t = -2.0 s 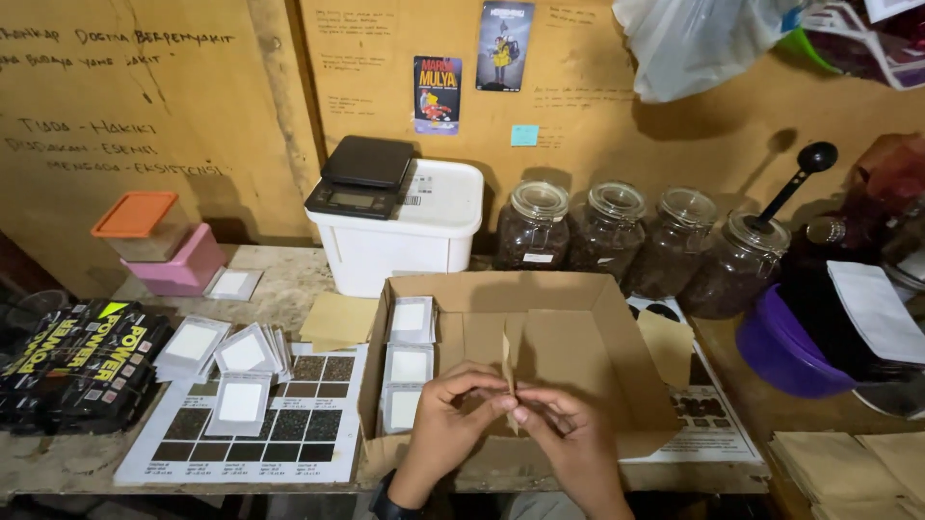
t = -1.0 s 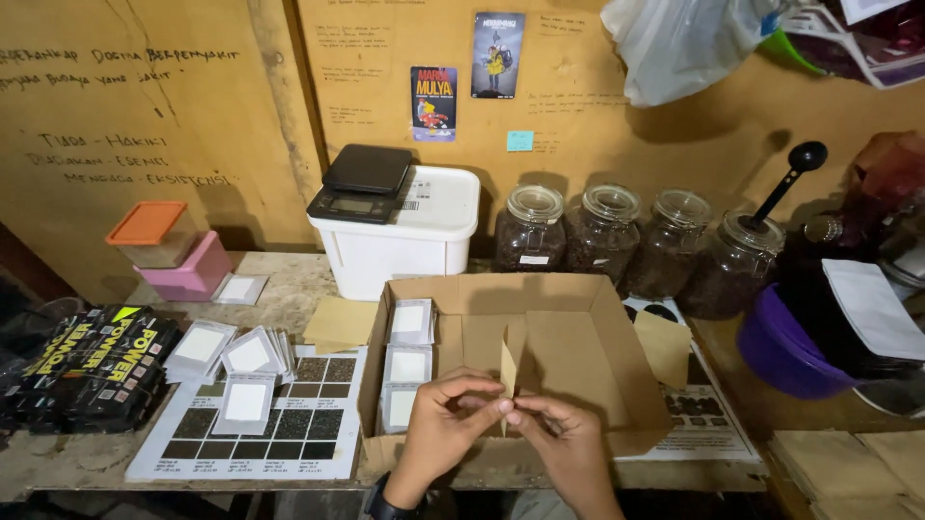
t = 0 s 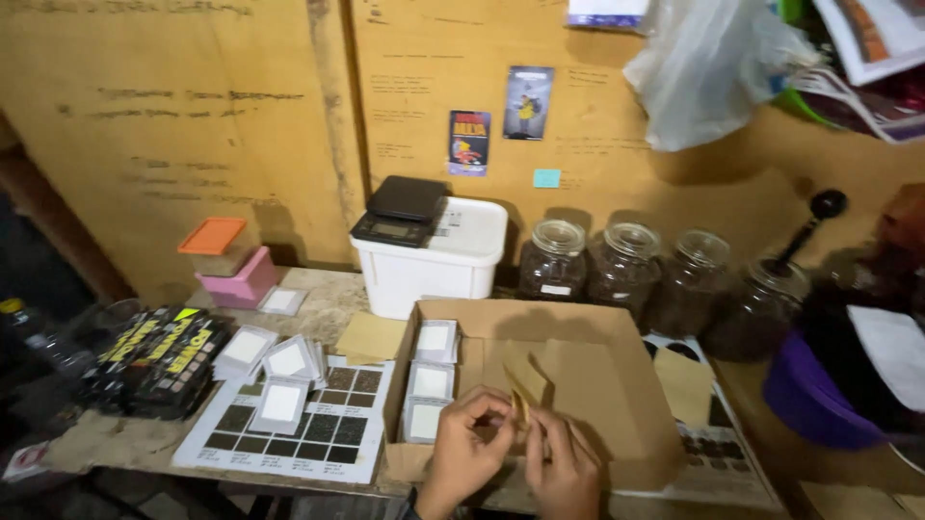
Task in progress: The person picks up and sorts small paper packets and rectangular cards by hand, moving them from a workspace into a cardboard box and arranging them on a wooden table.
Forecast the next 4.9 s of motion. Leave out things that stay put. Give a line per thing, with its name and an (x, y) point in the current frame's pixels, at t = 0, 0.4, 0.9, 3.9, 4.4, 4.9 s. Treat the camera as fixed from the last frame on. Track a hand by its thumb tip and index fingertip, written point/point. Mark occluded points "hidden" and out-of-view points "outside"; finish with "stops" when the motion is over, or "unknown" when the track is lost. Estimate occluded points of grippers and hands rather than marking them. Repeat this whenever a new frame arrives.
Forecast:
brown paper packet: (522, 387) (514, 374) (507, 368) (491, 410) (489, 394) (484, 398)
left hand: (510, 416)/(512, 421) (507, 411)/(509, 413) (505, 407)/(505, 414) (462, 375)/(455, 348) (465, 370)/(461, 347) (470, 372)/(450, 343)
right hand: (538, 423)/(532, 412) (537, 416)/(516, 401) (529, 412)/(510, 397) (473, 451)/(488, 418) unknown

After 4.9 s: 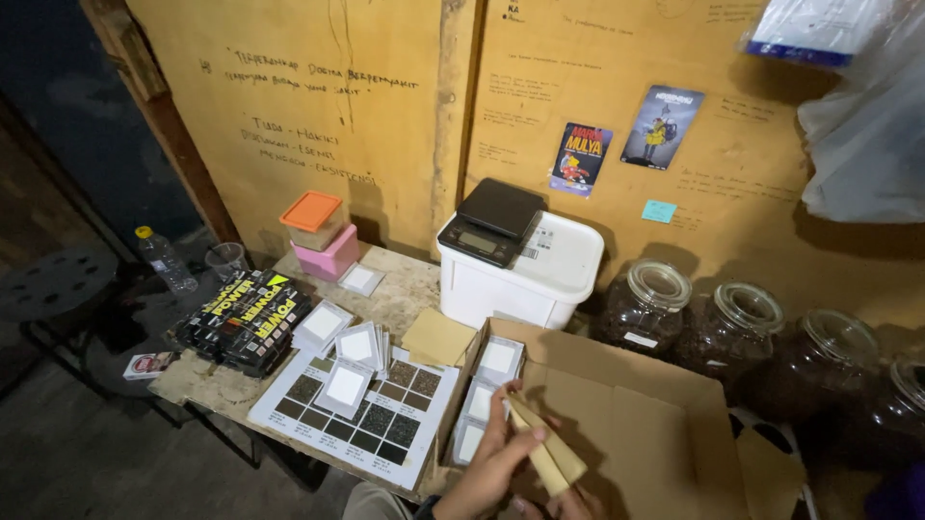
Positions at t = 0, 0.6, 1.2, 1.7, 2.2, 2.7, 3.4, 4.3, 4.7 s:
brown paper packet: (545, 445) (445, 407) stops
white filter sachet: (468, 443) (468, 443) (484, 456) (519, 420) (539, 429) (495, 427) (494, 423) (503, 426) (507, 429)
left hand: (540, 427)/(522, 382) (426, 406)/(402, 377) (437, 410)/(403, 380) (440, 408)/(401, 379) (441, 407)/(402, 377) (439, 409)/(406, 373) (439, 411)/(407, 374) (446, 415)/(410, 372) (447, 417)/(412, 371)
right hand: (523, 503)/(538, 453) (516, 445)/(508, 436) (501, 460)/(501, 455) (549, 406)/(532, 404) (545, 442)/(564, 412) (507, 442)/(501, 437) (526, 440)/(498, 427) (515, 439)/(510, 429) (514, 438)/(509, 431)

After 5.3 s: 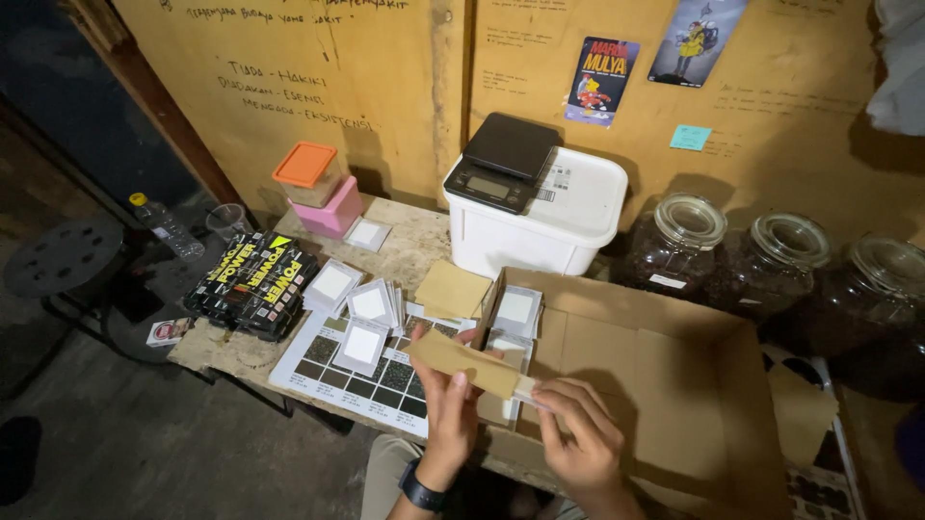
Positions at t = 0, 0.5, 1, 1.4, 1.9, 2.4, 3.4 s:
brown paper packet: (465, 365) (515, 380) (567, 392) (655, 437) outside outside outside
left hand: (464, 370)/(424, 323) (500, 371)/(486, 334) (558, 388)/(556, 354) (633, 453)/(628, 427) (696, 518)/(705, 486) outside outside
right hand: (538, 401)/(533, 398) (561, 414)/(549, 400) (598, 419)/(591, 409) (688, 461)/(723, 448) outside/(794, 502) outside outside

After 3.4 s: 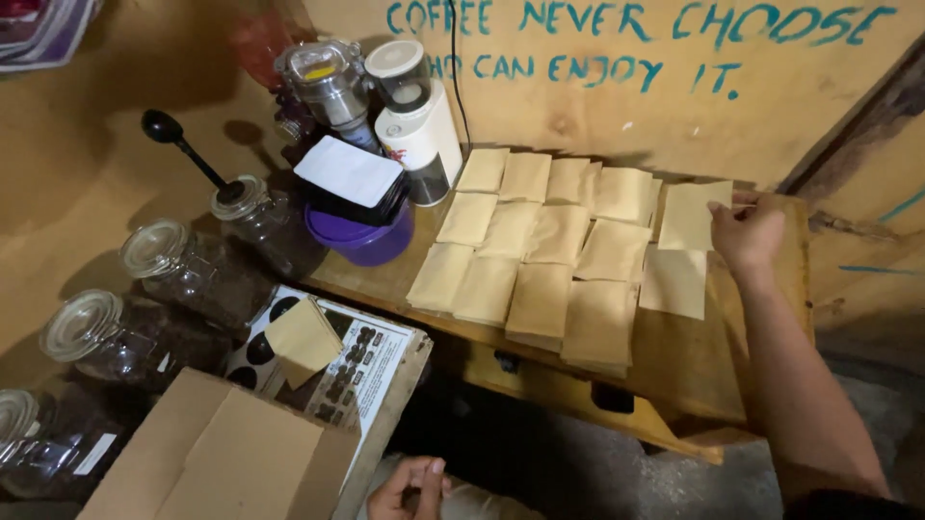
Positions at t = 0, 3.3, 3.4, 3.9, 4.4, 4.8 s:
brown paper packet: hidden (230, 489) outside outside outside outside
left hand: (437, 460)/(446, 470) outside outside outside outside outside
right hand: (713, 202)/(734, 205) (553, 239)/(548, 251) (493, 305)/(488, 308) outside outside outside

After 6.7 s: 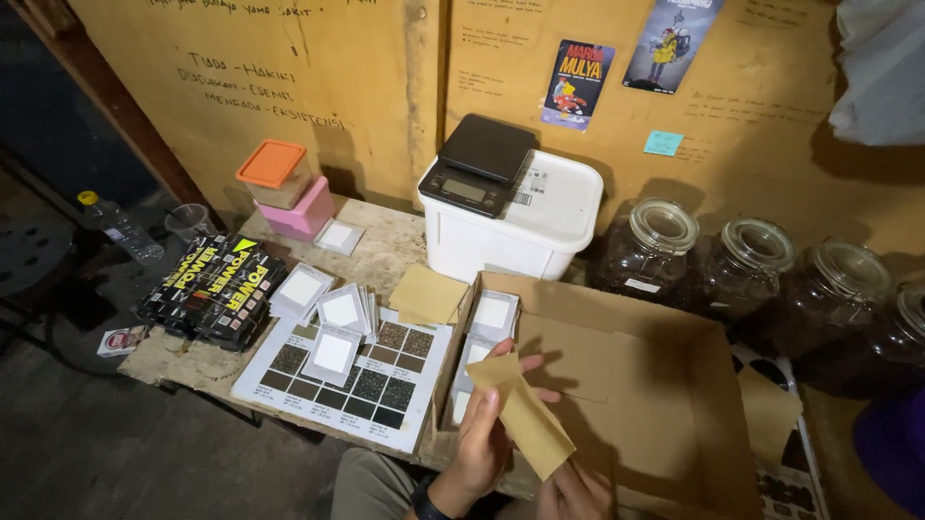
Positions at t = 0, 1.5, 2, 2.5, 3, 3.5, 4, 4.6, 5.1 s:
brown paper packet: (522, 415) (438, 369) (442, 366) (443, 366) (441, 364) (455, 368) (472, 377) (477, 379) (490, 384)
white filter sachet: hidden (486, 412) (489, 415) (502, 393) (541, 366) (526, 392) (541, 396) (548, 409) (544, 413)
left hand: (492, 388)/(508, 342) (424, 366)/(393, 337) (430, 363)/(398, 335) (432, 363)/(401, 334) (422, 358)/(404, 333) (443, 368)/(415, 334) (462, 380)/(424, 338) (464, 372)/(450, 341) (474, 376)/(473, 346)
right hand: (558, 456)/(542, 455) (490, 429)/(493, 418) (497, 433)/(493, 419) (500, 397)/(495, 381) (542, 353)/(545, 340) (536, 398)/(540, 396) (549, 406)/(544, 393) (547, 420)/(561, 402) (551, 429)/(554, 407)

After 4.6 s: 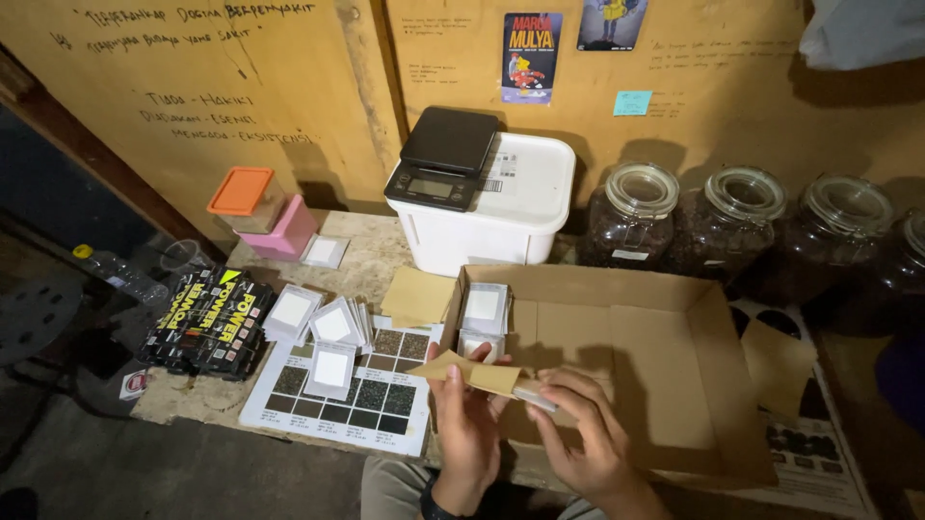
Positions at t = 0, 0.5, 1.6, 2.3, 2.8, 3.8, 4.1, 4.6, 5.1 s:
brown paper packet: (467, 374) (480, 378) (546, 380) (562, 384) (546, 390) (554, 384) (539, 377) (535, 365) (538, 345)
left hand: (451, 370)/(438, 339) (461, 373)/(460, 342) (535, 388)/(515, 344) (571, 418)/(568, 374) (557, 392)/(553, 365) (555, 390)/(557, 361) (530, 357)/(535, 369) (529, 364)/(537, 359) (530, 366)/(526, 342)
right hand: (534, 408)/(543, 389) (538, 417)/(539, 395) (588, 401)/(574, 385) (574, 387)/(578, 368) (560, 387)/(552, 388) (573, 366)/(557, 381) (541, 388)/(534, 367) (547, 376)/(537, 361) (554, 373)/(545, 363)

